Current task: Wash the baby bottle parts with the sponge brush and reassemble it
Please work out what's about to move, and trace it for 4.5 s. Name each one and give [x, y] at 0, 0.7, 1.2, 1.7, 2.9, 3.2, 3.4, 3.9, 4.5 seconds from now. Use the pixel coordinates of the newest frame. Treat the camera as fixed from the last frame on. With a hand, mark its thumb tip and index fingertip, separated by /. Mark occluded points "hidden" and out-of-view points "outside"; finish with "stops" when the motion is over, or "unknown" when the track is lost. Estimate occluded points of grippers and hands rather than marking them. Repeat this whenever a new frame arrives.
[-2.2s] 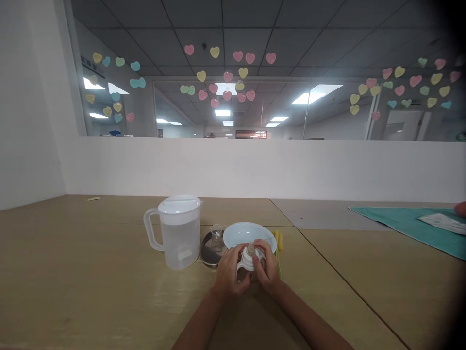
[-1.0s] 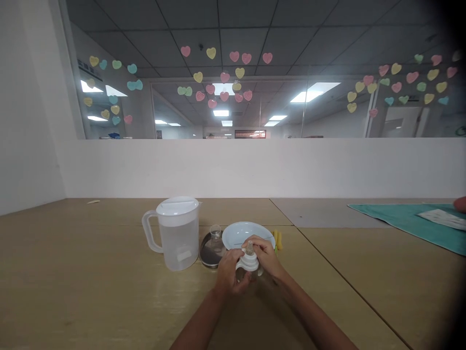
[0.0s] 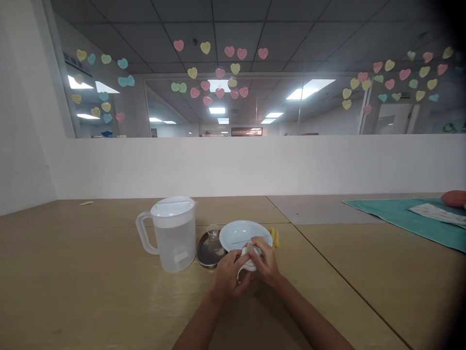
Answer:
left hand: [248, 273]/[252, 255] [249, 274]/[243, 250] [247, 273]/[241, 248] [245, 271]/[242, 247] [249, 271]/[241, 251] [238, 262]/[231, 244] [217, 246]/[220, 240] [218, 252]/[216, 246] [219, 253]/[220, 244]
right hand: [250, 251]/[247, 250] [254, 262]/[252, 266] [252, 253]/[246, 243] [247, 253]/[241, 249] [244, 252]/[250, 250] [243, 254]/[247, 250] stops

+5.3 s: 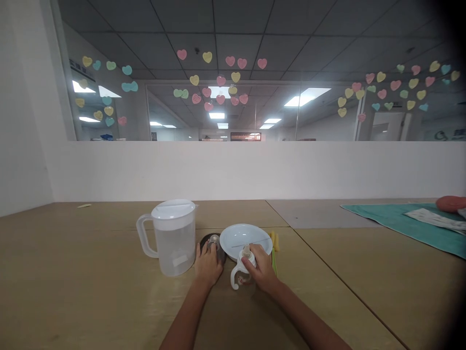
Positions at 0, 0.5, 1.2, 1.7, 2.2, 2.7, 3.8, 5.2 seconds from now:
clear dome bottle cap: [213, 242] [215, 245] [220, 246] [237, 241] [250, 248] [249, 253] [251, 255] [254, 253]
left hand: [218, 257]/[218, 246] [220, 251]/[217, 244] [224, 248]/[215, 236] [223, 232]/[238, 232] [238, 241]/[251, 240] [240, 245]/[249, 249] [245, 260]/[248, 258] [258, 279]/[251, 261]
right hand: [244, 256]/[246, 258] [243, 257]/[246, 259] [243, 257]/[245, 258] [242, 259]/[244, 239] [241, 260]/[249, 235] [247, 264]/[250, 242] [248, 259]/[254, 241] [252, 257]/[250, 247]

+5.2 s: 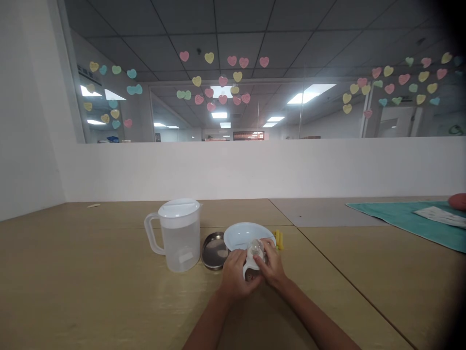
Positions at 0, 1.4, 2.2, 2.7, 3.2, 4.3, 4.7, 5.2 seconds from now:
clear dome bottle cap: [256, 250] [269, 242] [268, 237] [267, 236] [278, 227] [262, 243] hidden hidden
left hand: [261, 276]/[254, 258] [263, 277]/[258, 253] [266, 275]/[258, 253] [267, 275]/[258, 253] [263, 275]/[256, 254] [264, 276]/[257, 254] [258, 275]/[256, 254] [257, 270]/[249, 243]
right hand: [255, 254]/[253, 245] [271, 246]/[267, 234] [274, 233]/[263, 236] [273, 231]/[261, 237] [275, 228]/[277, 223] [265, 236]/[258, 244] [248, 257]/[251, 251] [261, 250]/[253, 233]

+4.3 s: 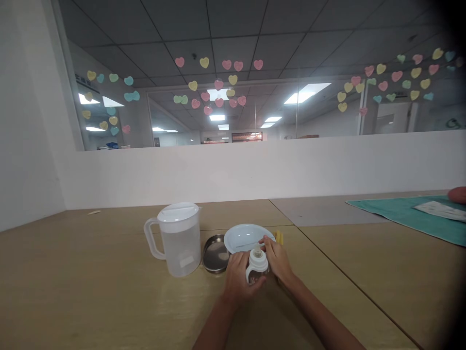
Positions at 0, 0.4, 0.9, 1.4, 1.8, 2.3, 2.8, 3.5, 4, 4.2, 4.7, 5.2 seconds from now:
white bottle collar with nipple: [258, 257] [257, 255] [258, 253] [259, 253] [258, 252] [258, 251] [264, 241] [287, 236] [273, 238] [269, 239] [267, 239] [262, 235]
clear dome bottle cap: [262, 244] hidden hidden hidden hidden hidden [244, 241] stops
left hand: [266, 277]/[258, 256] [260, 277]/[257, 255] [259, 271]/[249, 245] [256, 273]/[252, 249] stops
right hand: [265, 237]/[258, 245] [249, 259]/[252, 253] [261, 252]/[253, 235] [260, 255]/[260, 232] [259, 252]/[258, 234] [256, 254]/[255, 240] [258, 246]/[263, 236] [277, 231]/[293, 235] [265, 238]/[276, 237] [262, 241]/[270, 238] [266, 242]/[266, 238] [261, 240]/[260, 229]

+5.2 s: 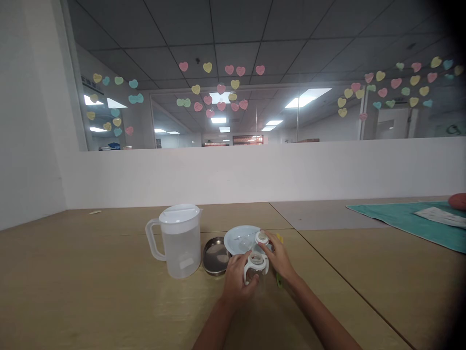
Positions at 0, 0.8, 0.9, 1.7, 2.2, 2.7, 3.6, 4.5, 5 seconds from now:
left hand: [258, 275]/[254, 252] [259, 275]/[254, 252] [260, 275]/[255, 253] [259, 274]/[258, 255] [239, 257]/[242, 249] [258, 274]/[252, 253] [259, 274]/[254, 256] [244, 262]/[239, 246] [200, 245]/[167, 250]
right hand: [261, 243]/[260, 232] [261, 242]/[261, 233] [261, 243]/[259, 235] [264, 237]/[262, 233] [262, 240]/[265, 235] [263, 241]/[269, 240] [267, 243]/[263, 238] [265, 243]/[267, 231] [265, 243]/[262, 246]

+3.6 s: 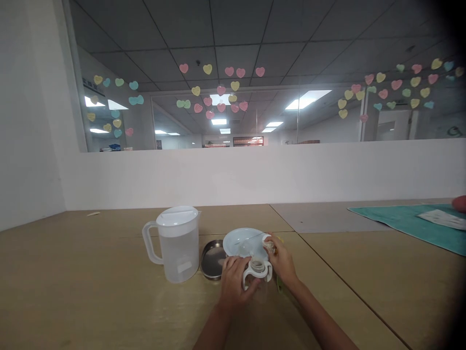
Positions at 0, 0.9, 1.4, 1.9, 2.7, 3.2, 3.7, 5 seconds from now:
white bottle collar with nipple: [268, 244] [268, 248] [264, 249] [247, 256] stops
clear pitcher with white lid: [178, 244] [178, 244] [178, 242] [180, 237] [219, 237] [221, 243] [176, 240] [179, 239]
yellow sponge brush with green handle: [279, 284] [279, 284] [279, 284] [279, 284] [279, 284] [279, 284] [279, 284] [278, 243]
left hand: [258, 279]/[254, 260] [243, 266]/[238, 250] [199, 248]/[164, 254] [197, 247]/[164, 246] [216, 257]/[191, 239] [213, 260]/[197, 242] [195, 252]/[162, 251] [232, 241]/[236, 240]
right hand: [267, 246]/[263, 242] [265, 246]/[267, 234] [264, 247]/[261, 249] [271, 242]/[262, 243] [263, 253]/[266, 267] [263, 251]/[266, 266] [263, 251]/[264, 265] [278, 250]/[279, 258]

